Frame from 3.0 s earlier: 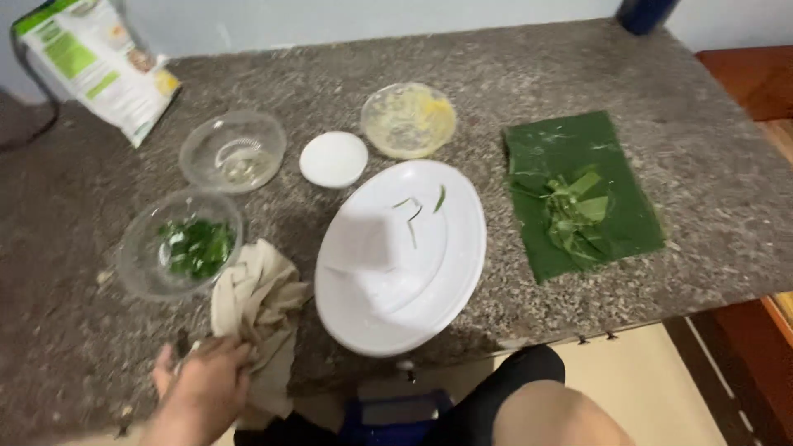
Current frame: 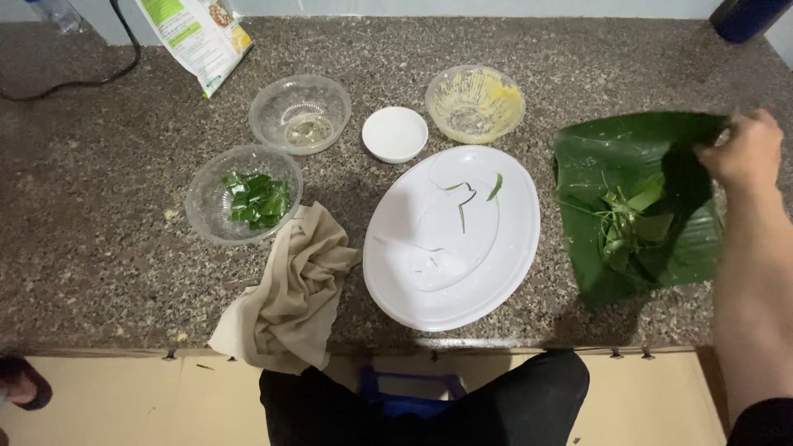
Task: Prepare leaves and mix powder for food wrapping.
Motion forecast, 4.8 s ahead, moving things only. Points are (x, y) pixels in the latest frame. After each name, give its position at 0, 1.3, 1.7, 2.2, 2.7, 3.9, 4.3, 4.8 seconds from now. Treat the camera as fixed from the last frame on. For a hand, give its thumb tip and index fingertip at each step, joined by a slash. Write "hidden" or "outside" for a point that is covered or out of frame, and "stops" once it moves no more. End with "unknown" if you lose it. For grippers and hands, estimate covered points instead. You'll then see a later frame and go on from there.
large banana leaf sheet: (638, 204) (638, 203) (640, 202) (639, 209) (622, 196) (605, 211) (605, 217) (626, 208)
long banana leaf strip: hidden hidden hidden hidden hidden hidden (632, 15) (551, 112)
right hand: (709, 154)/(723, 132) (711, 150)/(718, 144) (706, 152)/(722, 154) (708, 156)/(725, 154) (702, 134)/(715, 133) (633, 157)/(690, 147) (635, 157)/(694, 149) (665, 119)/(660, 114)

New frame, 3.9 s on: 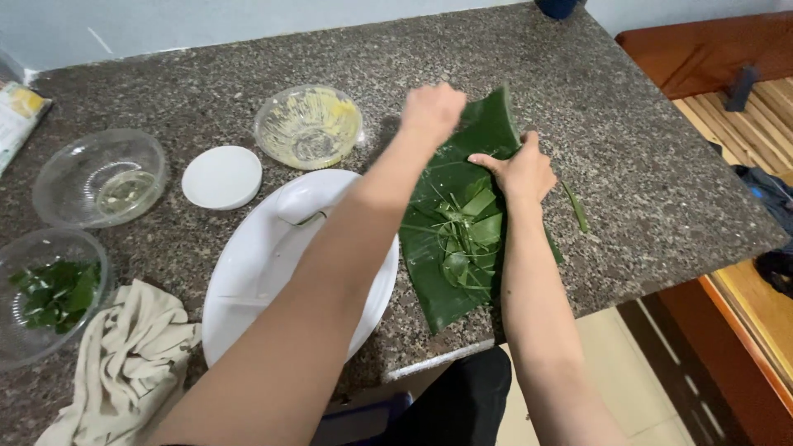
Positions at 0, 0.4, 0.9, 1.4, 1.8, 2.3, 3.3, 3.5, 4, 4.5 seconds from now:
beige cloth: (121, 365) (121, 365) (121, 365) (121, 365) (121, 365) (121, 365) (121, 365) (121, 365) (125, 376) (105, 370)
long banana leaf strip: hidden (419, 23) (294, 162) (237, 258) (228, 323) (241, 301) (218, 331) (249, 310) (87, 361) (53, 445)
left hand: (443, 107)/(440, 118) (373, 4)/(382, 28) (292, 171)/(281, 190) (229, 266)/(205, 293) (238, 285)/(239, 282) (200, 306)/(190, 305) (6, 314)/(48, 298) (20, 401)/(36, 362) outside/(21, 358) outside
right hand: (472, 160)/(522, 142) (474, 161)/(525, 143) (458, 133)/(453, 129) (276, 166)/(260, 169) (260, 335)/(233, 246) (294, 294)/(289, 290) (220, 344)/(235, 374) (252, 325)/(258, 356) (116, 398)/(118, 404) outside

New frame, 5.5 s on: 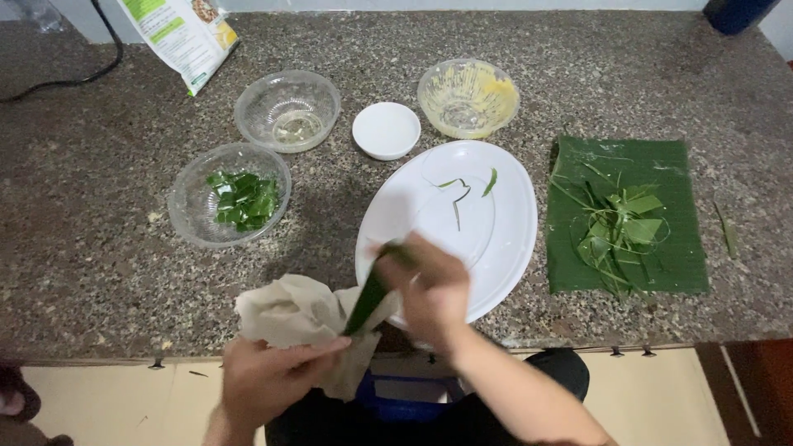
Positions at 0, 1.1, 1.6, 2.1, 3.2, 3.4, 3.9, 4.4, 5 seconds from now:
beige cloth: (310, 325) (274, 305) stops
long banana leaf strip: (375, 282) (554, 139) (562, 136) (582, 140) (588, 139) stops
white and green powder bag: (183, 35) (174, 11) (187, 16) (318, 167) (384, 208) (379, 209) (380, 227) (384, 220) (310, 235)
left hand: (328, 357)/(323, 349) (156, 27)/(117, 38) (127, 37)/(139, 25) (246, 112)/(271, 109) (382, 183)/(367, 167) (349, 186)/(364, 172) (338, 182)/(352, 173) (350, 181)/(371, 175) (230, 233)/(238, 225)
right hand: (396, 258)/(390, 246) (561, 129)/(561, 137) (566, 127)/(565, 137) (583, 124)/(578, 134) stops

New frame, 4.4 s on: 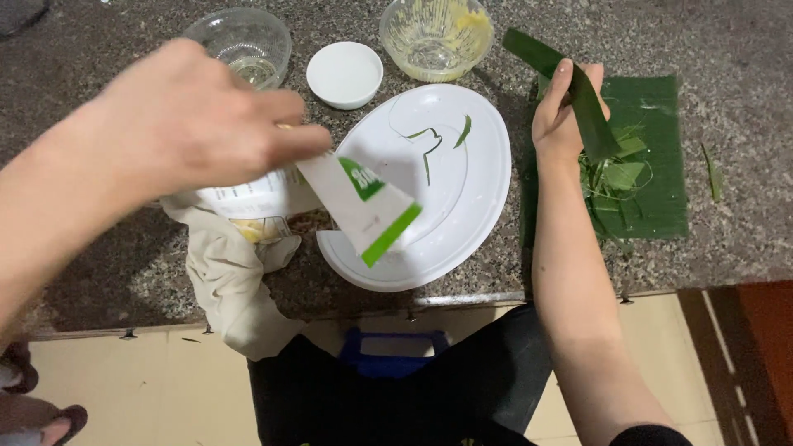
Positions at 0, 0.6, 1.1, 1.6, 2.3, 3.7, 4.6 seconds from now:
long banana leaf strip: (576, 79) (578, 79) (576, 84) (579, 73) (571, 70) (567, 63) (613, 61)
white and green powder bag: (304, 192) (240, 208) (133, 154) (92, 68) outside outside outside
clear bowl of leaf pieces: (155, 155) (155, 155) (155, 155) (155, 155) (155, 155) (129, 120) (141, 120)
white plastic spoon: (364, 206) (364, 206) (364, 206) (364, 206) (364, 206) (364, 206) (370, 125)
left hand: (282, 141)/(309, 133) (163, 204)/(170, 196) (137, 204)/(139, 198) (84, 115)/(99, 114) outside (87, 83)/(70, 89) (350, 114)/(352, 116)
right hand: (568, 61)/(561, 75) (569, 63)/(564, 77) (573, 61)/(563, 76) (580, 53)/(564, 67) (567, 52)/(552, 91) (559, 47)/(556, 75) (615, 43)/(564, 61)

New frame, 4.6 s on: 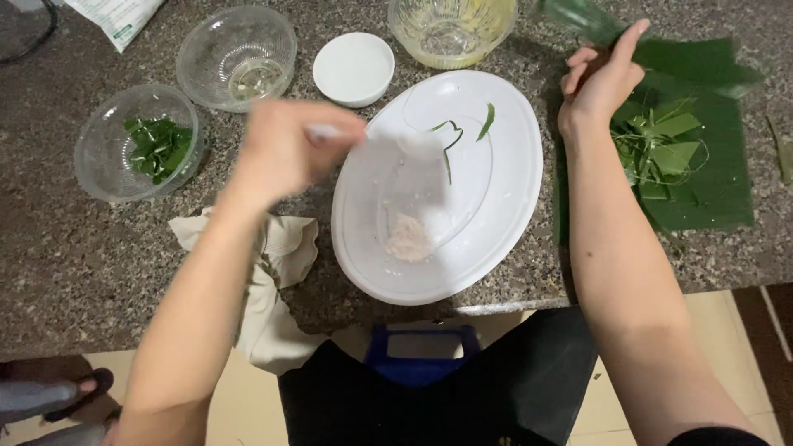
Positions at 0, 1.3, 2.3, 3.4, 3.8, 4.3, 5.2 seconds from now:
long banana leaf strip: (644, 50) (543, 64) (524, 82) (530, 73) stops
white plastic spoon: (378, 138) (349, 188) (351, 158) (405, 175) (381, 156) (367, 159) (380, 170)
left hand: (356, 128)/(358, 129) (316, 177)/(325, 180) (319, 152)/(327, 151) (405, 174)/(401, 168) (375, 149)/(374, 143) (348, 146)/(348, 137) (375, 163)/(373, 155)
right hand: (645, 30)/(587, 54) (564, 42)/(534, 61) (530, 62)/(515, 81) (549, 51)/(524, 82) (546, 52)/(522, 78) (547, 48)/(524, 80) (548, 46)/(525, 88)

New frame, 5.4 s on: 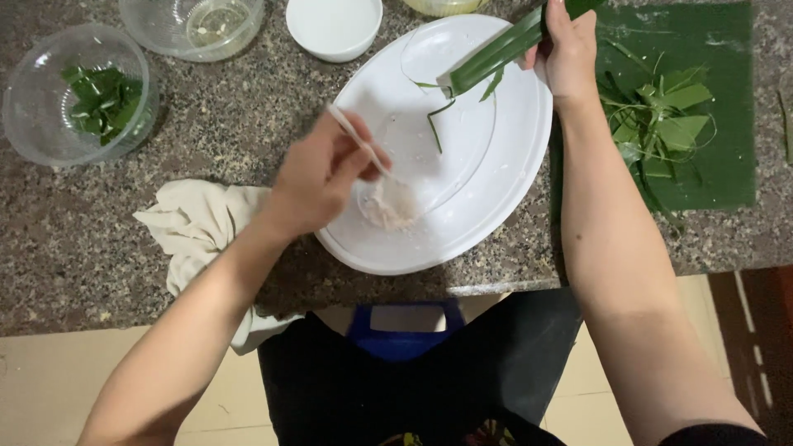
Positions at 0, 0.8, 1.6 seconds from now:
white plastic spoon: (372, 157) (359, 138) (358, 126)
left hand: (367, 151)/(364, 140) (354, 125)/(353, 123) (344, 110)/(343, 97)

